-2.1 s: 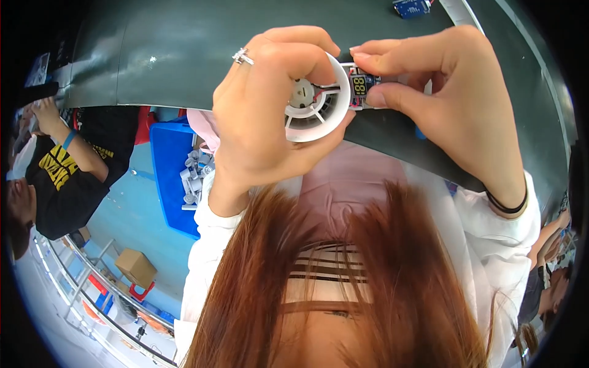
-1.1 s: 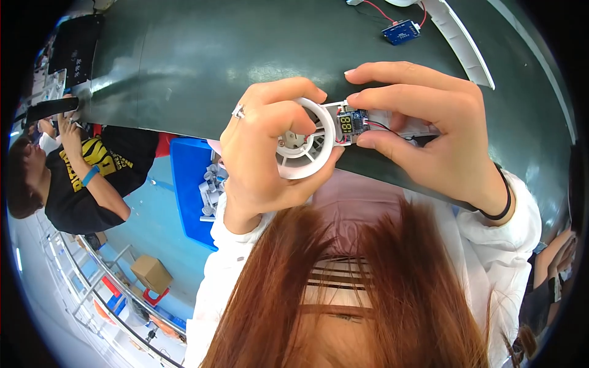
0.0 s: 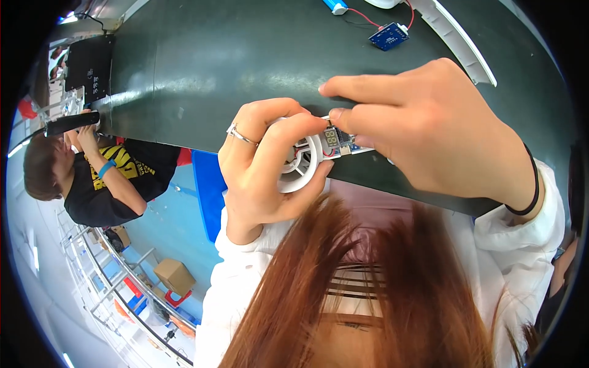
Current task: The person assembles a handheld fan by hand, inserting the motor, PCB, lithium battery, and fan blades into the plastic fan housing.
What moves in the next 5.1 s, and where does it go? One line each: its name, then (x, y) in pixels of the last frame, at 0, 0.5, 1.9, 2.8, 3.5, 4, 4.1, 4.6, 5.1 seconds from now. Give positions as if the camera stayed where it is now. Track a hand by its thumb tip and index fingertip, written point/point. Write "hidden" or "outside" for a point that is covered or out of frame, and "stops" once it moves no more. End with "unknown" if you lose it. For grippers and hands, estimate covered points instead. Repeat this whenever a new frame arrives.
white fan housing: (315, 152) (313, 162) (412, 201) (442, 224) (408, 169) (290, 146) (231, 168) (247, 216) (240, 200)
blue circuit board with display: (338, 139) (340, 146) (423, 183) (440, 201) (443, 170) (316, 133) (301, 128) (305, 186) (294, 175)
blue lithium battery: (370, 155) (403, 171) (464, 209) (478, 231) (480, 222) (385, 213) (362, 200) (320, 221) (309, 205)
left hand: (320, 154)/(320, 123) (318, 159)/(315, 129) (400, 182)/(414, 171) (414, 206)/(434, 196) (376, 171)/(419, 179) (283, 156)/(207, 100) (272, 165)/(199, 97) (294, 195)/(244, 159) (280, 184)/(231, 144)
right hand: (375, 139)/(363, 121) (376, 147)/(348, 117) (428, 169)/(425, 165) (499, 157)/(480, 152) (520, 123)/(501, 113) (476, 72)/(443, 63) (475, 40)/(429, 42) (304, 149)/(320, 145) (287, 141)/(313, 137)

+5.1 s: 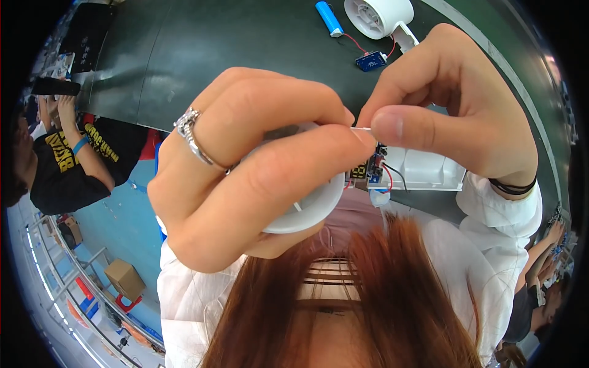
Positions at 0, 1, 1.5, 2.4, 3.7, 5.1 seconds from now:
white fan housing: (331, 184) outside outside hidden hidden hidden
blue lithium battery: (379, 195) outside outside hidden hidden hidden
white fan housing: (385, 17) (385, 17) (392, 41) (376, 55) (349, 82) (334, 68)
blue circuit board with display: (371, 62) (371, 62) (367, 76) (400, 106) (386, 117) (381, 74)
blue lithium battery: (329, 19) (329, 19) (329, 19) (366, 148) (394, 163) (400, 126)
left hand: (330, 176)/(343, 124) outside outside (350, 156)/(346, 137) (331, 98)/(359, 68) (316, 98)/(352, 76)
right hand: (374, 136)/(372, 137) (403, 85)/(417, 47) (413, 85)/(406, 63) (409, 71)/(401, 53) (391, 129)/(385, 97) (399, 99)/(384, 67)

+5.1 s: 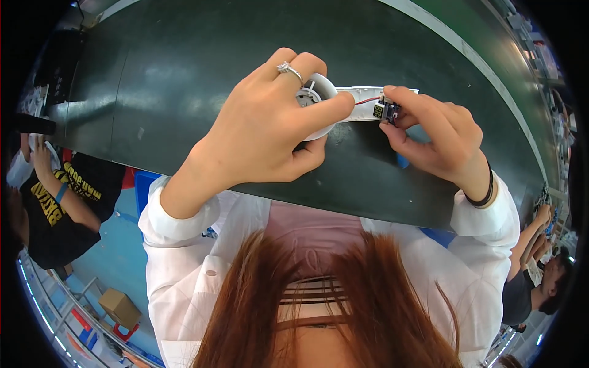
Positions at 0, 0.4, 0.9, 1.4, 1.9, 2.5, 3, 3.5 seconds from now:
white fan housing: (329, 105) (326, 121) (326, 135) (335, 135) (330, 135) (327, 135) (329, 138) (333, 144)
blue circuit board with display: (386, 110) (359, 94) (351, 125) (359, 128) (352, 129) (352, 125) (355, 126) (358, 133)
blue lithium battery: (402, 160) (362, 148) (369, 165) (376, 159) (370, 160) (373, 168) (377, 164) (377, 169)
left hand: (303, 128)/(342, 101) (312, 142)/(330, 114) (319, 155)/(310, 118) (337, 151)/(318, 129) (332, 161)/(310, 121) (322, 162)/(303, 124) (329, 157)/(307, 135) (330, 162)/(314, 145)
right hand: (390, 118)/(377, 90) (362, 116)/(354, 71) (362, 139)/(340, 104) (370, 142)/(348, 107) (369, 135)/(352, 109) (363, 146)/(351, 96) (372, 139)/(357, 101) (372, 139)/(357, 112)

